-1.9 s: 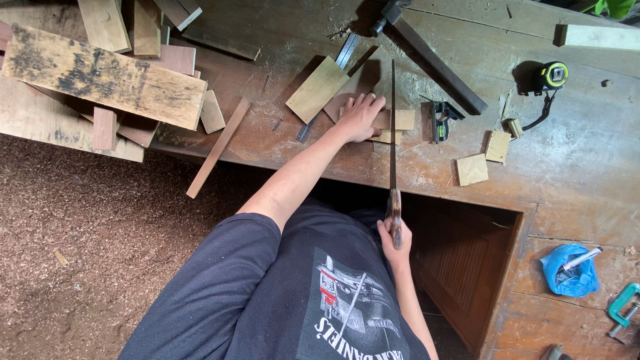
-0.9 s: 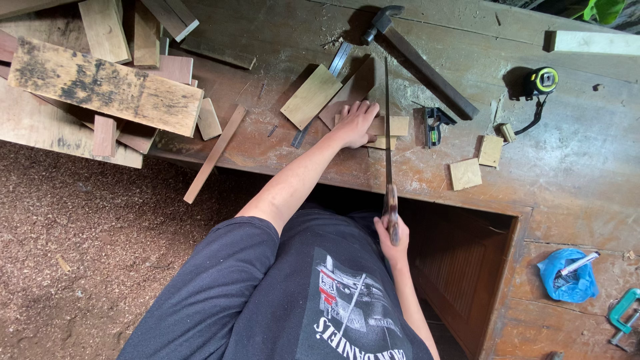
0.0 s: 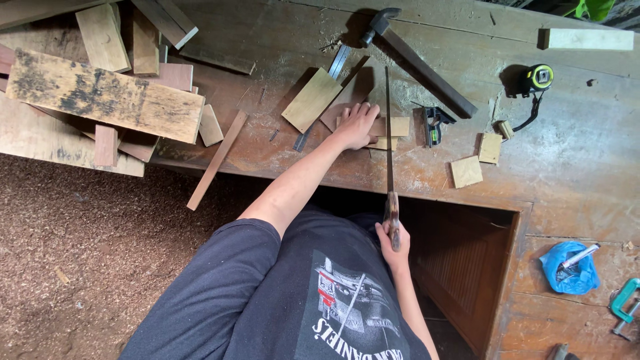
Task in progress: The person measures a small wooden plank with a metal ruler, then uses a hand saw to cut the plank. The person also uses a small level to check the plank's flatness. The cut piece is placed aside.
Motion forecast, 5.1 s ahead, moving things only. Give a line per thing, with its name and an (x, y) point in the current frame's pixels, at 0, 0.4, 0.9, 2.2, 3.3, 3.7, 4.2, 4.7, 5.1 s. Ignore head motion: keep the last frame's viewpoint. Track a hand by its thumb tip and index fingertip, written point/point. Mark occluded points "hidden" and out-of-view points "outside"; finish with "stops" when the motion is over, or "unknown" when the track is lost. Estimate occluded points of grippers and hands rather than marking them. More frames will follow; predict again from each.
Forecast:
hand saw with wooden handle: (390, 165) (389, 163) (389, 161) (390, 149) (391, 154) (393, 172) (391, 161) (390, 153) (392, 169)
right hand: (378, 224)/(387, 232) (374, 223)/(382, 231) (376, 222)/(384, 230) (377, 209)/(385, 215) (378, 214)/(386, 220) (382, 232)/(390, 238) (378, 221)/(387, 227) (378, 211)/(385, 217) (381, 229)/(389, 235)

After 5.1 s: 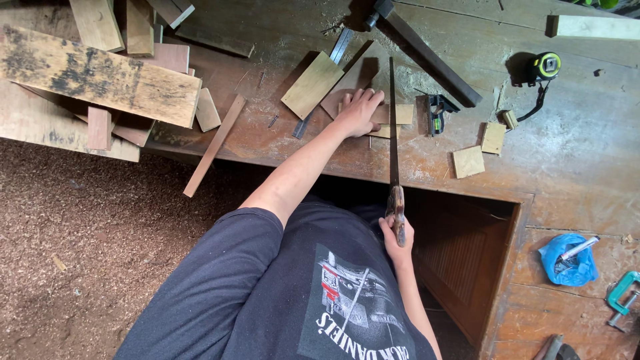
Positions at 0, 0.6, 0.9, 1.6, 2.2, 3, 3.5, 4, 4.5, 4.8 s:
hand saw with wooden handle: (394, 158) (393, 160) (392, 134) (392, 134) (392, 134) (392, 150) (391, 151) (390, 143) (390, 148) (390, 151)
right hand: (380, 218)/(389, 225) (379, 220)/(387, 228) (378, 195)/(386, 201) (377, 195)/(385, 201) (377, 197)/(385, 203) (378, 209)/(386, 216) (376, 213)/(384, 218) (375, 203)/(383, 210) (375, 208)/(382, 214) (375, 213)/(384, 220)

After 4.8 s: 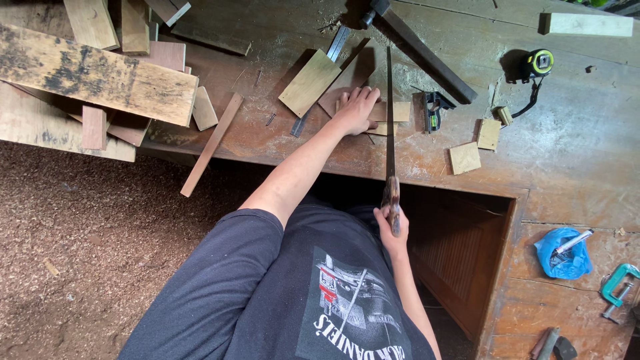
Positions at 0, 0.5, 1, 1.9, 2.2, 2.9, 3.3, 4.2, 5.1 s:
hand saw with wooden handle: (390, 148) (390, 133) (389, 154) (391, 130) (390, 156) (392, 160) (392, 137) (389, 155) (396, 155)
left hand: (374, 127)/(377, 91) (375, 127)/(377, 89) (374, 126)/(377, 91) (375, 127)/(378, 89) (374, 127)/(376, 90) (376, 125)/(379, 88) (375, 127)/(378, 90) (370, 108)/(375, 96) (369, 111)/(377, 113)
right hand: (376, 210)/(385, 217) (375, 196)/(384, 202) (375, 214)/(384, 220) (377, 192)/(385, 197) (377, 218)/(385, 225) (379, 220)/(386, 226) (378, 200)/(386, 206) (376, 215)/(384, 220) (383, 216)/(392, 222)

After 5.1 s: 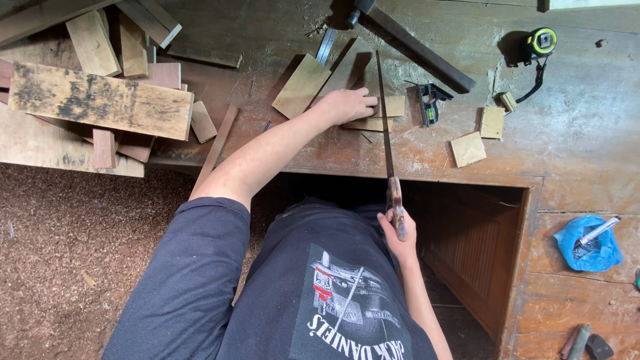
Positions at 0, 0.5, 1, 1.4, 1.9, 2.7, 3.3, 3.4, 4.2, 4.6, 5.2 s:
hand saw with wooden handle: (388, 152) (388, 157) (385, 136) (386, 151) (386, 161) (385, 155) (385, 157) (382, 141) (383, 125) (383, 148) (384, 125)
left hand: (358, 111)/(368, 111) (358, 110)/(371, 109) (358, 113)/(368, 112) (358, 113)/(367, 113) (356, 112)/(365, 112) (359, 112)/(366, 113) (359, 112)/(367, 113) (359, 111)/(367, 112) (362, 112)/(367, 112) (364, 111)/(367, 112) (362, 110)/(361, 91)
right hand: (380, 216)/(388, 221) (379, 218)/(387, 225) (374, 199)/(382, 204) (378, 215)/(386, 220) (376, 222)/(385, 229) (377, 215)/(385, 220) (378, 219)/(386, 224) (376, 205)/(385, 210) (376, 189)/(384, 193) (375, 210)/(383, 215) (376, 190)/(384, 194)

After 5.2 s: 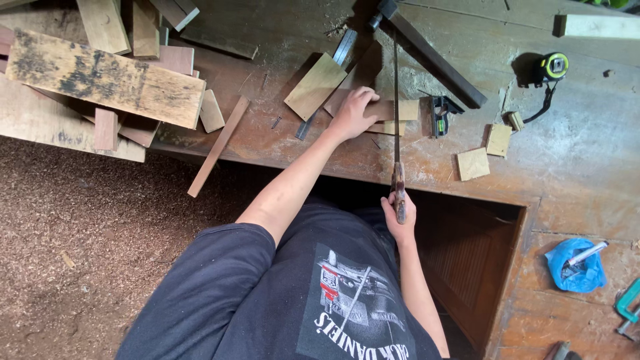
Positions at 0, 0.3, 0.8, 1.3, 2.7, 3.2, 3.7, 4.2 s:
hand saw with wooden handle: (397, 135) (394, 133) (398, 161) (398, 145) (391, 141) (391, 138) (391, 152) (393, 147)
right hand: (383, 198)/(391, 203) (383, 198)/(391, 204) (383, 221)/(391, 227) (394, 208)/(402, 212) (377, 203)/(384, 209) (369, 199)/(377, 202) (371, 212)/(379, 217) (374, 208)/(382, 214)

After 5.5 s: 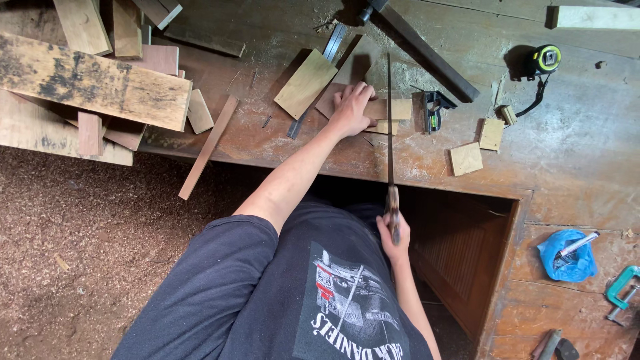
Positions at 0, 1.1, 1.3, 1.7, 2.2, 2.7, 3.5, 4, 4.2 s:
hand saw with wooden handle: (390, 156) (392, 139) (393, 168) (398, 133) (405, 141) (403, 140) (337, 162) (287, 185) (279, 190)
small light wooden plank: (378, 109) (379, 109) (381, 106) (383, 106) (389, 105) (389, 103) (297, 142) (241, 180) (230, 196)
left hand: (374, 124)/(372, 98) (375, 125)/(373, 97) (377, 122)/(375, 94) (381, 123)/(380, 88) (385, 119)/(387, 83) (383, 117)/(384, 87) (302, 157)/(281, 138) (255, 193)/(239, 185) (247, 202)/(230, 193)
right hand: (378, 217)/(386, 224) (378, 199)/(386, 205) (382, 225)/(389, 233) (381, 194)/(390, 199) (388, 209)/(398, 210) (392, 205)/(401, 207) (387, 211)/(386, 209) (362, 206)/(357, 201) (355, 204)/(351, 200)

